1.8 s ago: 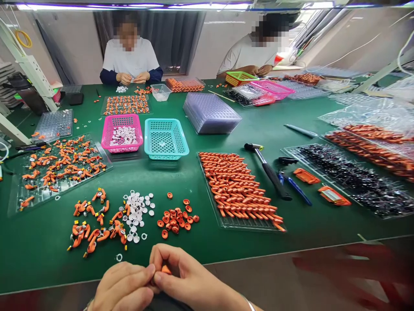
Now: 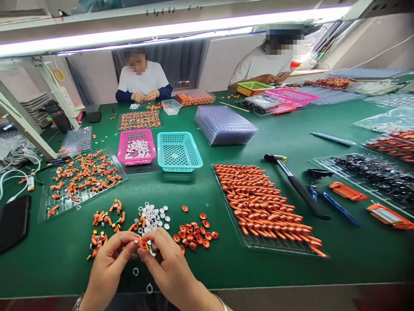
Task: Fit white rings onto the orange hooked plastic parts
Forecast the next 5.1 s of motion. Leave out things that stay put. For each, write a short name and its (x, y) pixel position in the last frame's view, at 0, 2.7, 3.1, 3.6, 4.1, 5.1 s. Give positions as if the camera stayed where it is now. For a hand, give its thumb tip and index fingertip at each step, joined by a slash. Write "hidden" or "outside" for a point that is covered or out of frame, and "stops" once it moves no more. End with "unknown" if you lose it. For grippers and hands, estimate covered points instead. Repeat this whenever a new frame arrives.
orange hooked plastic part: (145, 246) (184, 291) (170, 286) (153, 279) (162, 275) (182, 265)
left hand: (135, 244)/(141, 244) (158, 293)/(172, 284) (155, 278)/(166, 277) (140, 271)/(150, 274) (127, 258)/(130, 257) (168, 268)/(171, 261)
right hand: (142, 248)/(139, 248) (171, 292)/(170, 294) outside/(171, 281) (164, 291)/(167, 284) (152, 265)/(150, 259) (173, 266)/(168, 263)

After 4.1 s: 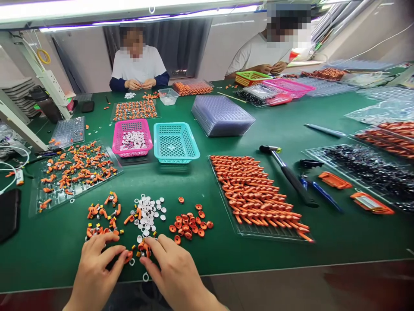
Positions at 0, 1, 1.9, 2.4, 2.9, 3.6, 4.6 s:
orange hooked plastic part: (158, 265) (178, 256) (190, 275) (199, 287) (197, 296) hidden hidden
orange hooked plastic part: hidden (155, 254) (135, 253) (125, 253) stops
white plastic ring: hidden hidden (167, 266) (171, 278) (169, 283) hidden hidden
left hand: (123, 250)/(126, 249) (163, 259)/(167, 252) (156, 266)/(166, 263) unknown
right hand: (147, 256)/(145, 250) (169, 257)/(163, 254) (168, 280)/(171, 267) (176, 280)/(174, 277) (174, 281)/(171, 284) (167, 254)/(163, 264) (169, 280)/(158, 267)

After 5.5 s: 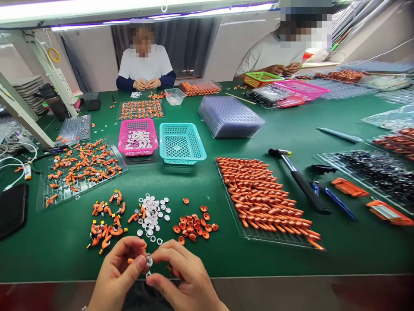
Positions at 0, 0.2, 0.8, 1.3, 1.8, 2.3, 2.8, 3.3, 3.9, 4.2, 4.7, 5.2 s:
orange hooked plastic part: (175, 272) (182, 270) (185, 270) (183, 270) (183, 268) (187, 258) hidden hidden hidden hidden hidden hidden
orange hooked plastic part: (135, 261) (142, 265) (146, 264) (150, 266) (154, 267) (140, 249) stops
white plastic ring: (149, 260) (157, 261) (161, 263) (163, 262) hidden hidden hidden hidden hidden hidden hidden hidden
left hand: (144, 257)/(143, 249) (153, 262)/(152, 264) (162, 266)/(160, 264) (161, 266)/(164, 264) (155, 273)/(162, 268) (133, 220)/(139, 220) (133, 215)/(135, 221) (121, 204)/(125, 201) (125, 204)/(135, 215) (129, 206)/(131, 216) (126, 198)/(131, 199) (111, 212)/(114, 222)
right hand: (149, 276)/(150, 265) (156, 265)/(156, 274) (165, 263)/(159, 274) (162, 261)/(158, 276) (161, 259)/(161, 274) (167, 244)/(161, 246) (153, 221)/(147, 220) (138, 212)/(136, 214) (138, 212)/(128, 217) (130, 209)/(133, 216) (135, 202)/(134, 198) (118, 215)/(118, 217)

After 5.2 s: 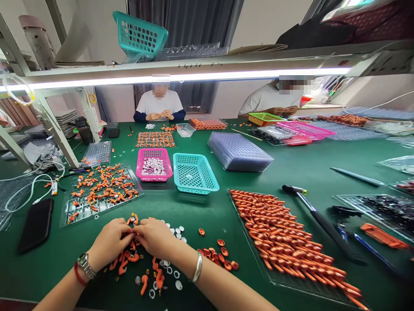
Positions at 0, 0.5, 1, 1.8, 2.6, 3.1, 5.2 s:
orange hooked plastic part: hidden hidden hidden hidden (177, 293) (188, 306) outside
left hand: (132, 232)/(133, 242) (127, 223)/(127, 229) (146, 210)/(144, 213) (141, 206)/(141, 203) (172, 291)/(166, 283) (182, 301)/(173, 305) outside
right hand: (137, 236)/(137, 239) (132, 238)/(136, 234) (147, 208)/(150, 211) (149, 207)/(148, 203) (180, 281)/(169, 266) outside/(183, 299) outside

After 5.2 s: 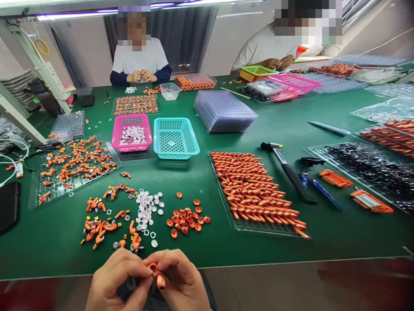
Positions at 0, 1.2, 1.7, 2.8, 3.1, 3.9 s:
orange hooked plastic part: (158, 277) (156, 271) (158, 276) (153, 280) (147, 273) (150, 272)
left hand: (148, 275)/(152, 279) (143, 276)/(150, 277) (145, 279)/(152, 283) (149, 281)/(158, 267) (144, 274)/(155, 273) (142, 273)/(153, 268)
right hand: (154, 279)/(158, 272) (152, 278)/(151, 270) (153, 284)/(156, 275) (150, 283)/(149, 281) (154, 289)/(149, 272) (155, 276)/(148, 270)

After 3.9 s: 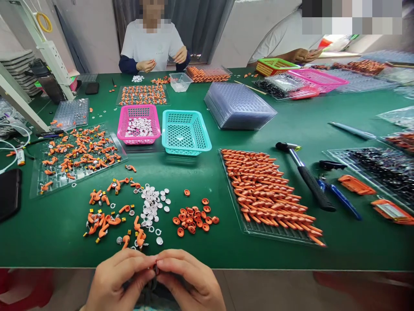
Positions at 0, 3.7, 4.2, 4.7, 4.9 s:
orange hooked plastic part: (156, 270) hidden (338, 224) (326, 245) (326, 245)

